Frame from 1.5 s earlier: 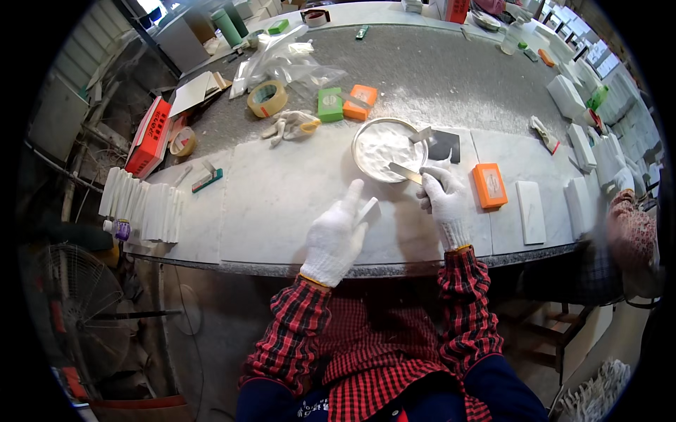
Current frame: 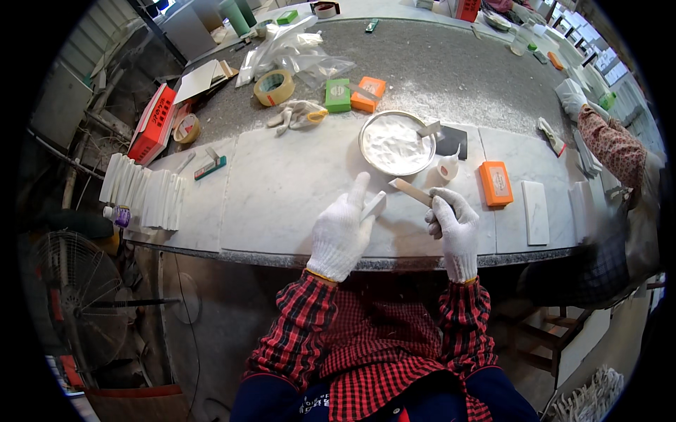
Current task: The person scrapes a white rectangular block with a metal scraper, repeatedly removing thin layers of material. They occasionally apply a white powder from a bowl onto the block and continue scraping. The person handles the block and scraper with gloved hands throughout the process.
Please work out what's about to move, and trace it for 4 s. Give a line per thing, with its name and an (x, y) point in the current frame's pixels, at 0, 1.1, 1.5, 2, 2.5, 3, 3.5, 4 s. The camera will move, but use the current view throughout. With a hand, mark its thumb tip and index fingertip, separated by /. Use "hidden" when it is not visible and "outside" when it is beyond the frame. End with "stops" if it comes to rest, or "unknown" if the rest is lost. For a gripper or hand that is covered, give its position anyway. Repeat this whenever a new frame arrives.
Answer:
white rectangular stone tile: (373, 206) (346, 236) (347, 244) (355, 239) (361, 247) (366, 249) stops
flat metal scraper blade: (412, 192) (429, 207) (443, 232) (412, 225) (395, 226) (388, 229) stops
left hand: (370, 215)/(362, 172) (340, 233)/(349, 213) (340, 249)/(354, 228) (346, 243)/(355, 206) (352, 260)/(365, 220) (368, 269)/(378, 213) (369, 268)/(377, 215) (369, 265)/(379, 220)
right hand: (438, 197)/(430, 192) (446, 214)/(445, 204) (453, 246)/(456, 236) (431, 235)/(431, 232) (415, 233)/(414, 228) (405, 234)/(402, 228) (411, 235)/(400, 231) (410, 237)/(403, 234)

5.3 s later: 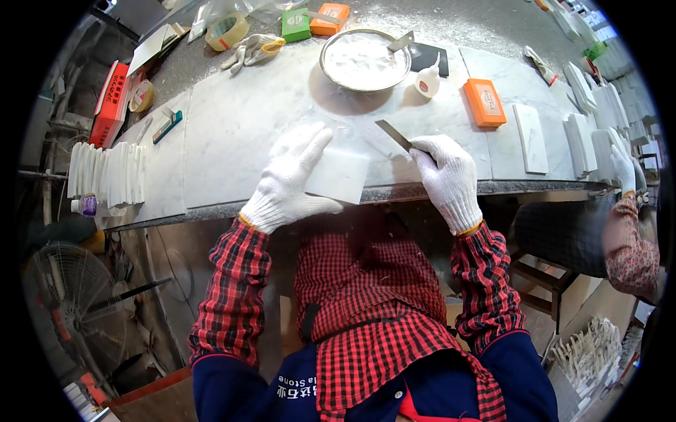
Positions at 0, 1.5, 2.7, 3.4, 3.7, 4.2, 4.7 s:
flat metal scraper blade: (395, 135) (441, 210) (354, 170) (389, 181) (352, 167) (397, 172) (363, 157)
left hand: (331, 202)/(331, 135) (321, 169)/(335, 143) (322, 174)/(337, 154) (324, 176)/(335, 159) (317, 179)/(334, 157) (315, 174)/(330, 153) (306, 175)/(319, 157)
right hand: (414, 152)/(412, 145) (447, 226)/(446, 222) (374, 161)/(374, 155) (397, 175)/(398, 171) (375, 159)/(375, 154) (411, 190)/(400, 183) (372, 178)/(361, 162)

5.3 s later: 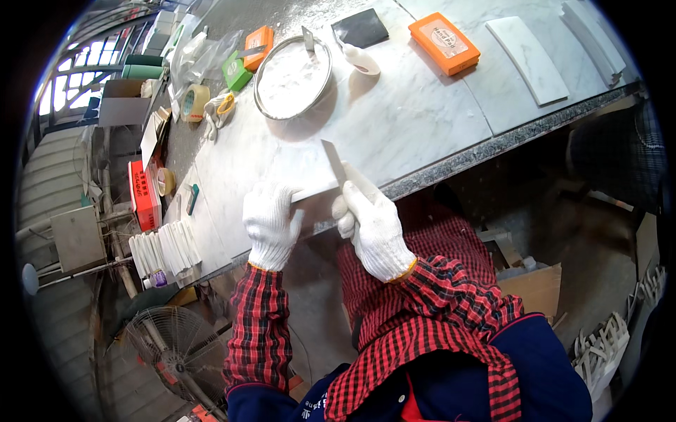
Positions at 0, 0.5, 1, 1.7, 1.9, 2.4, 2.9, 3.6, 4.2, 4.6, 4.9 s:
white rectangular stone tile: (315, 200) (311, 182) (368, 219) (395, 230) (400, 240) (430, 250) (442, 248) (404, 213) (346, 190) (333, 193) (327, 181)
flat metal scraper blade: (335, 162) (417, 159) (426, 211) (416, 199) (408, 212) (425, 206) (431, 204) (418, 184) (407, 167) (375, 123) (340, 94)
left hand: (297, 207)/(298, 189) (301, 186)/(302, 177) (345, 223)/(358, 207) (374, 245)/(384, 226) (375, 250)/(388, 233) (342, 261)/(371, 245) (350, 244)/(369, 243) (377, 246)/(363, 216) (332, 216)/(304, 190) (342, 234)/(292, 186) (316, 221)/(284, 175)
right hand: (346, 185)/(334, 169) (425, 189)/(411, 167) (433, 219)/(430, 229) (401, 235)/(406, 213) (400, 252)/(395, 227) (440, 259)/(398, 240) (454, 253)/(410, 236) (406, 229)/(381, 209) (420, 188)/(407, 180) (401, 135)/(393, 122) (368, 89)/(362, 78)

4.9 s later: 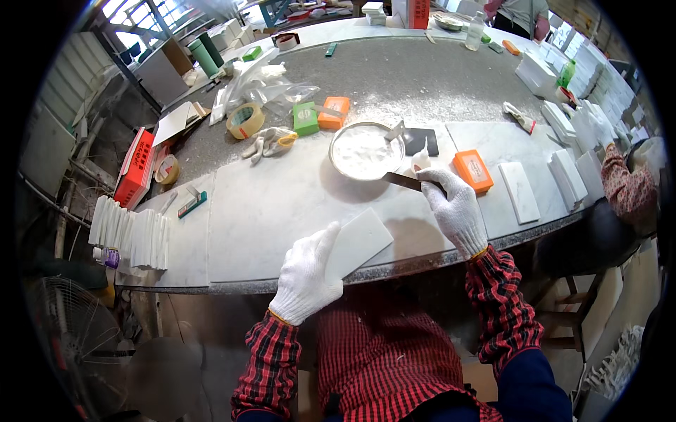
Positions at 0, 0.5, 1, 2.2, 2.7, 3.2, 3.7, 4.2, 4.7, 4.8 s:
flat metal scraper blade: (404, 181) (397, 198) (384, 182) (393, 207) (392, 236) (393, 236) (404, 240) (392, 237) stops
left hand: (332, 275)/(333, 223) (325, 269)/(335, 217) (338, 236)/(319, 184) (344, 271)/(322, 212) (346, 272)/(321, 222) (301, 243)/(297, 224) (322, 245)/(315, 227) stops
right hand: (426, 186)/(422, 177) (416, 194)/(409, 193) (398, 177)/(392, 177) (412, 203)/(405, 202) (414, 234)/(408, 226) (416, 233)/(410, 226) (427, 241)/(416, 231) (420, 239)/(407, 228) (416, 240)/(404, 226) (421, 241)/(409, 227)

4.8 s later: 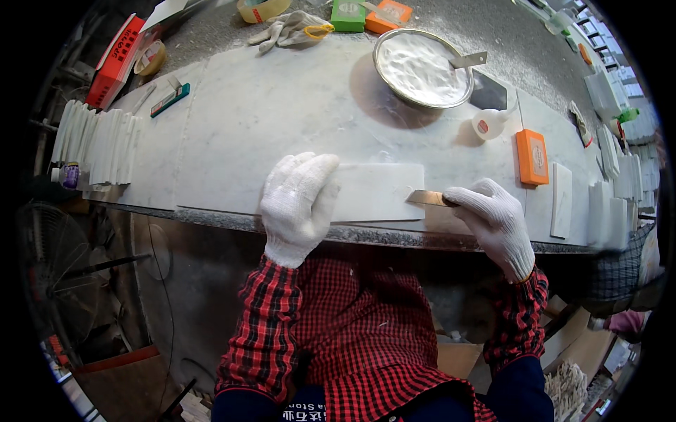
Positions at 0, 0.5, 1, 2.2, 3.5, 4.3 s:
flat metal scraper blade: (428, 197) (425, 199) (430, 201) (423, 197) (457, 205) (341, 265)
left hand: (331, 179)/(331, 160) (328, 178)/(330, 160) (327, 178)/(331, 160) (330, 176)/(332, 161) (328, 176)/(331, 157) (340, 257)/(364, 252)
right hand: (458, 215)/(451, 194) (452, 218)/(447, 195) (456, 217)/(450, 198) (454, 215)/(445, 196) (474, 231)/(475, 207) (444, 245)/(465, 208)

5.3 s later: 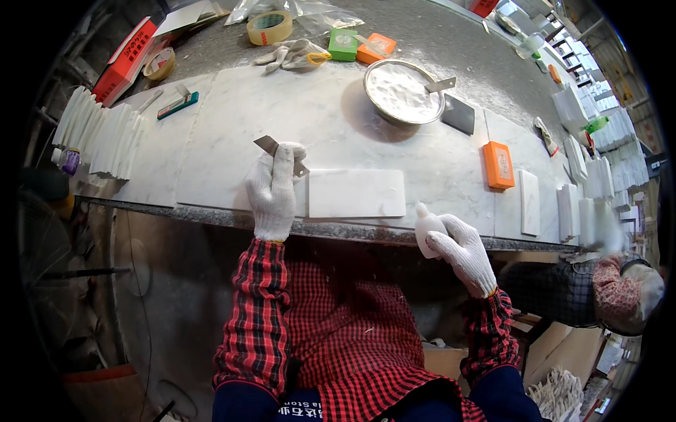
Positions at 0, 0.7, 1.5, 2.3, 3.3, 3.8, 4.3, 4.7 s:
flat metal scraper blade: (280, 154) (281, 154) (283, 154) (277, 155) (386, 271) (391, 257) (409, 139) (434, 142)
small white plastic glue bottle: (429, 231) (420, 224) (420, 222) (439, 216) (460, 155) stops
left hand: (283, 145)/(299, 151) (285, 145)/(301, 152) (287, 145)/(302, 152) (276, 143)/(293, 147) (392, 261)/(399, 248) (393, 259)/(389, 237) (354, 242)/(328, 200) (363, 241)/(336, 196)
right hand: (428, 234)/(424, 230) (424, 222)/(416, 222) (424, 220)/(418, 220) (440, 220)/(435, 211) (448, 251)/(446, 236) (412, 274)/(407, 271) (419, 168)/(407, 158) (435, 175)/(424, 165)

